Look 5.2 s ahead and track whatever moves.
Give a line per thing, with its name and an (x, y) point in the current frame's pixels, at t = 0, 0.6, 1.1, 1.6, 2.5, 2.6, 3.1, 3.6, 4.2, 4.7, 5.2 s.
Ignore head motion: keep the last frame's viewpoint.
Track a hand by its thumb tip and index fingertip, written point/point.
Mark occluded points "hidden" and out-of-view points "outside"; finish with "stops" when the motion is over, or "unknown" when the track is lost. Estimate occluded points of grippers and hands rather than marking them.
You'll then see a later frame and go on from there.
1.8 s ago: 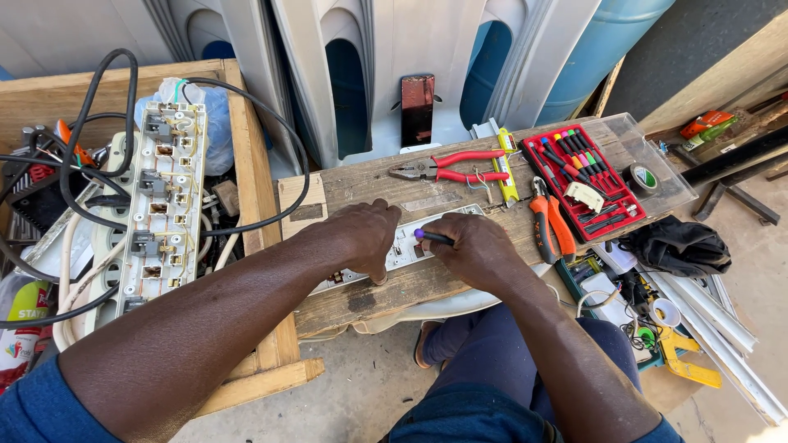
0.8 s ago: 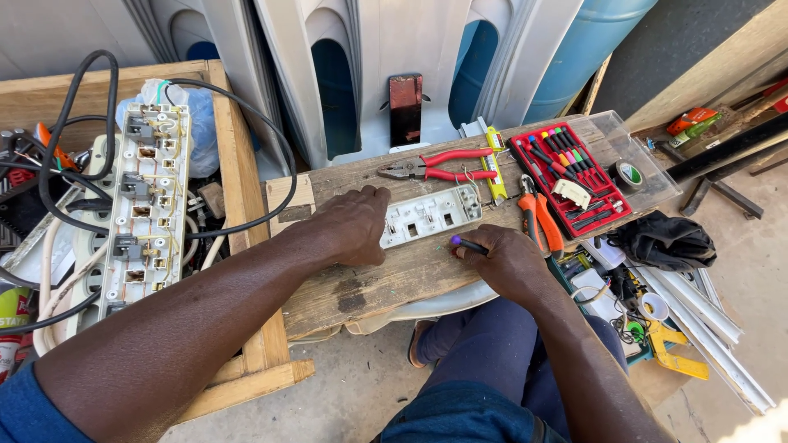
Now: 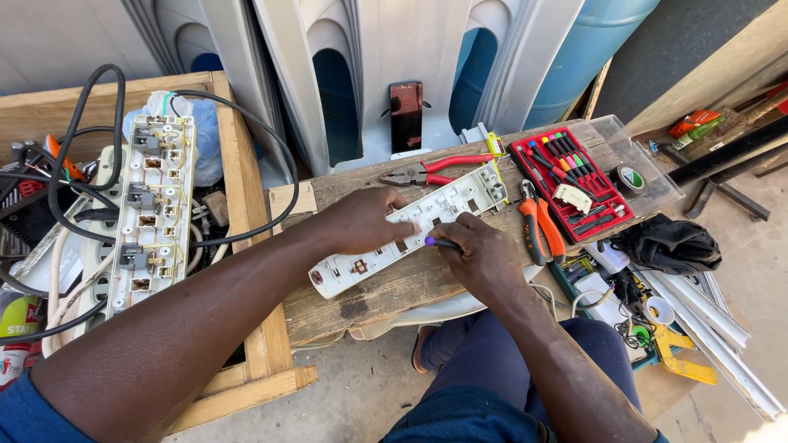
black screwdriver with purple cap: (451, 245) (452, 261) (399, 282) (396, 289) (387, 292) (387, 292) (454, 271) (441, 279) (436, 277) (475, 260) (513, 238)
small red switch button: (358, 266) (376, 265) hidden hidden hidden hidden hidden hidden hidden (424, 273) (424, 273)
left hand: (415, 228)/(403, 207) (404, 218)/(400, 241) (411, 221)/(411, 233) (410, 225)/(407, 237) (409, 223)/(400, 239) (407, 224)/(398, 241) (402, 219)/(396, 236) (400, 213)/(394, 235) (395, 216)/(387, 233) stops
right hand: (440, 243)/(432, 234) (431, 255)/(419, 244) (386, 275)/(371, 265) (382, 273)/(371, 266) (383, 282)/(368, 270) (382, 279)/(369, 266) (444, 262)/(429, 252) (439, 279)/(423, 263) (431, 278)/(413, 264) (459, 258)/(453, 243) (487, 235)/(477, 234)

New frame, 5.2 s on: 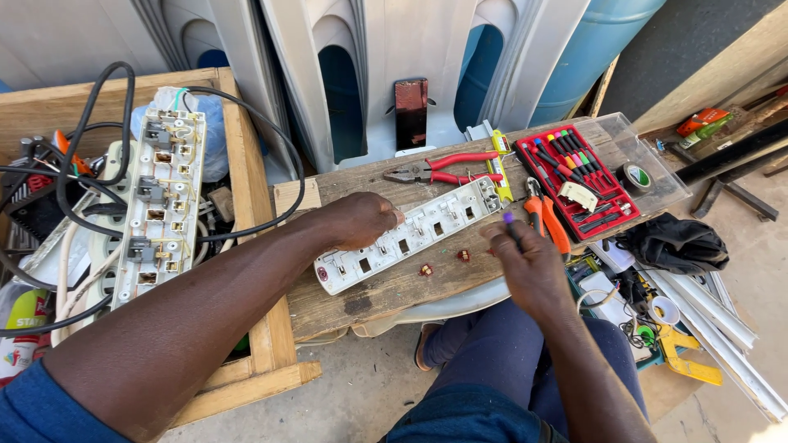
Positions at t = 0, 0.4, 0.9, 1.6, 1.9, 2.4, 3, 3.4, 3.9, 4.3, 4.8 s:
black screwdriver with purple cap: (516, 236) (558, 234) (530, 252) (509, 261) (511, 259) (513, 246) (442, 252) (443, 250) (443, 249) (445, 246) (453, 239)
left hand: (394, 218)/(389, 233) (387, 220)/(378, 235) (387, 222)/(385, 232) (382, 231)/(380, 234) (382, 231)/(380, 236) (393, 254)/(390, 222) (390, 260)/(390, 221) (391, 258)/(390, 220) (393, 261)/(399, 232) (394, 261)/(393, 240) (399, 253)/(392, 250)
right hand: (490, 233)/(480, 232) (539, 230)/(520, 231) (508, 255)/(503, 243) (486, 259)/(481, 250) (482, 260)/(480, 251) (515, 232)/(486, 238) (435, 253)/(432, 244) (437, 249)/(431, 245) (435, 246)/(430, 245) (441, 241)/(435, 239) (450, 233)/(443, 231)

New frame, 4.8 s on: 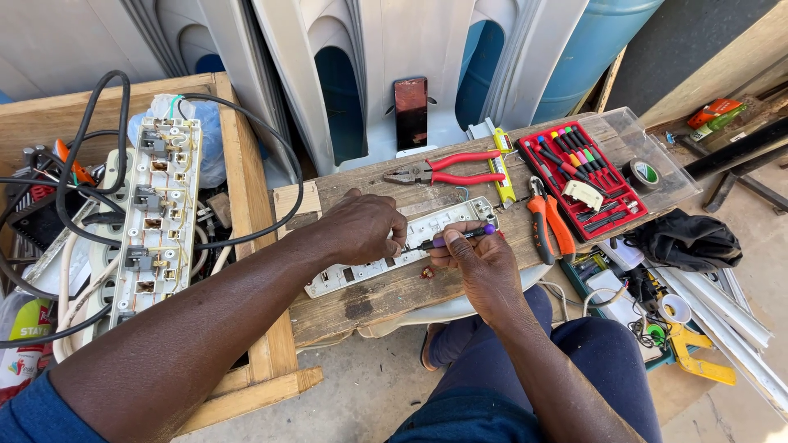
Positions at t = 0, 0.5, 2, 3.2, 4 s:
black screwdriver with purple cap: (452, 239) (459, 225) (548, 250) (480, 248) (479, 248)
small red switch button: hidden hidden (514, 242) (444, 240) (444, 238)
left hand: (399, 253)/(391, 250) (404, 232)/(400, 241) (423, 219)/(432, 223) (442, 229)/(446, 233) (439, 229)/(444, 236)
right hand: (449, 233)/(443, 231) (461, 217)/(455, 219) (515, 244)/(520, 229) (448, 242)/(451, 231) (450, 240)/(450, 227)

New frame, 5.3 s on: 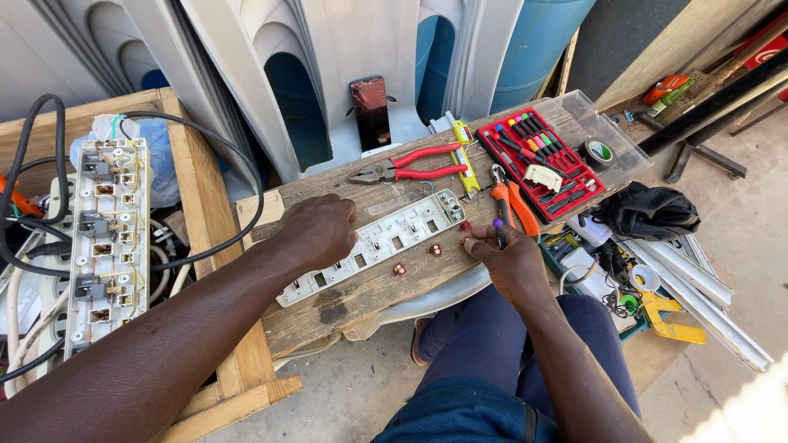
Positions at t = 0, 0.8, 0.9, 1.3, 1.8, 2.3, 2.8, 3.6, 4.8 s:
white power strip cover: (372, 247) (372, 247) (370, 248) (369, 246) (377, 224) (389, 199) (394, 204) (386, 206) (391, 219)
black screwdriver with purple cap: (501, 237) (493, 241) (491, 240) (493, 239) (494, 239) (498, 236) (497, 229) (411, 256) (401, 263)
left hand: (353, 236)/(350, 227) (361, 270)/(346, 235) (361, 272)/(345, 232) (354, 255)/(351, 240) (356, 227)/(359, 218) (362, 210)/(359, 196) (364, 213)/(361, 201) (368, 220)/(381, 190) (373, 229)/(394, 203)
right hand: (466, 244)/(470, 233) (465, 246)/(466, 239) (465, 246)/(465, 240) (467, 243)/(465, 239) (469, 243)/(466, 238) (473, 239)/(472, 235) (470, 223)/(469, 217) (408, 247)/(389, 233) (379, 260)/(373, 251)

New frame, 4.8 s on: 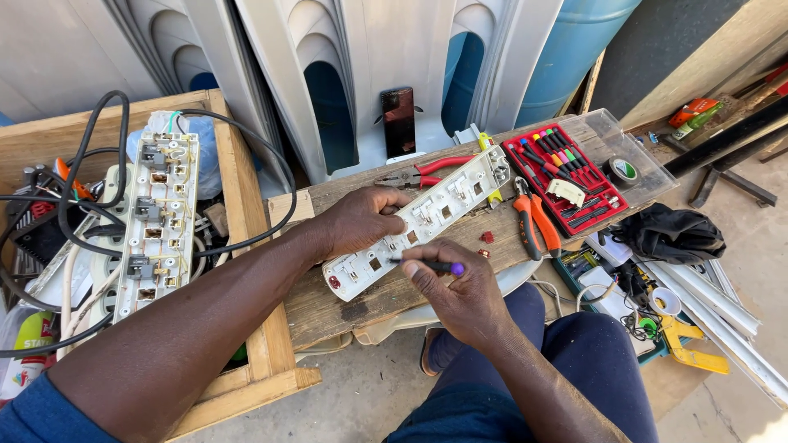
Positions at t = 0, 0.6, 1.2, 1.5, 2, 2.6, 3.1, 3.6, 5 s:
black screwdriver with purple cap: (428, 265) (439, 247) (443, 239) (445, 252) (445, 248) (432, 268) (425, 288) (402, 299) (438, 275)
left hand: (402, 231)/(422, 208) (405, 209)/(417, 205) (410, 206)/(423, 205) (415, 205)/(426, 209) stops
right hand: (408, 260)/(402, 251) (430, 244)/(429, 230) (433, 241)/(426, 228) (429, 248)/(417, 263) (434, 259)/(403, 268) (423, 283)/(388, 298) (397, 295)/(391, 284) (378, 304)/(373, 290) (414, 285)/(415, 275)

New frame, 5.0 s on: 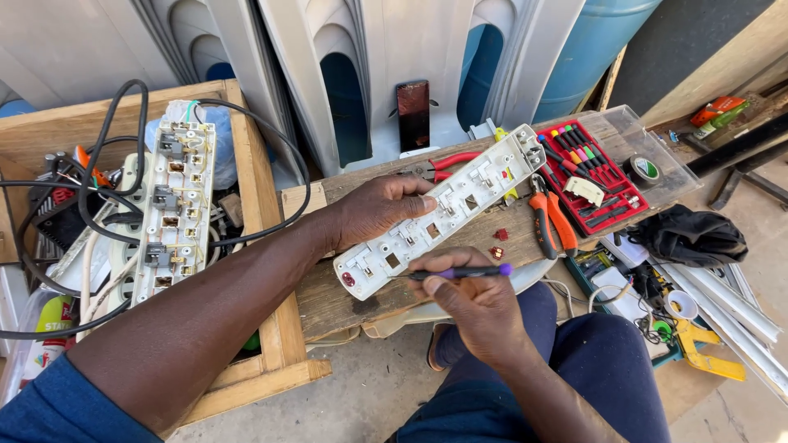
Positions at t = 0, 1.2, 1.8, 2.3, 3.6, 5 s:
black screwdriver with purple cap: (453, 272) (415, 306) (460, 270) (460, 267) (446, 302) (459, 294)
left hand: (434, 205)/(444, 202) (434, 208)/(446, 201) (437, 207)/(447, 199) (438, 207)/(446, 198) (438, 206)/(439, 220) (433, 200)/(434, 203)
right hand: (429, 281)/(430, 271) (386, 311)/(385, 299) (426, 269)/(436, 254) (424, 263)/(438, 251) (416, 275)/(434, 312) (431, 275)/(448, 296)

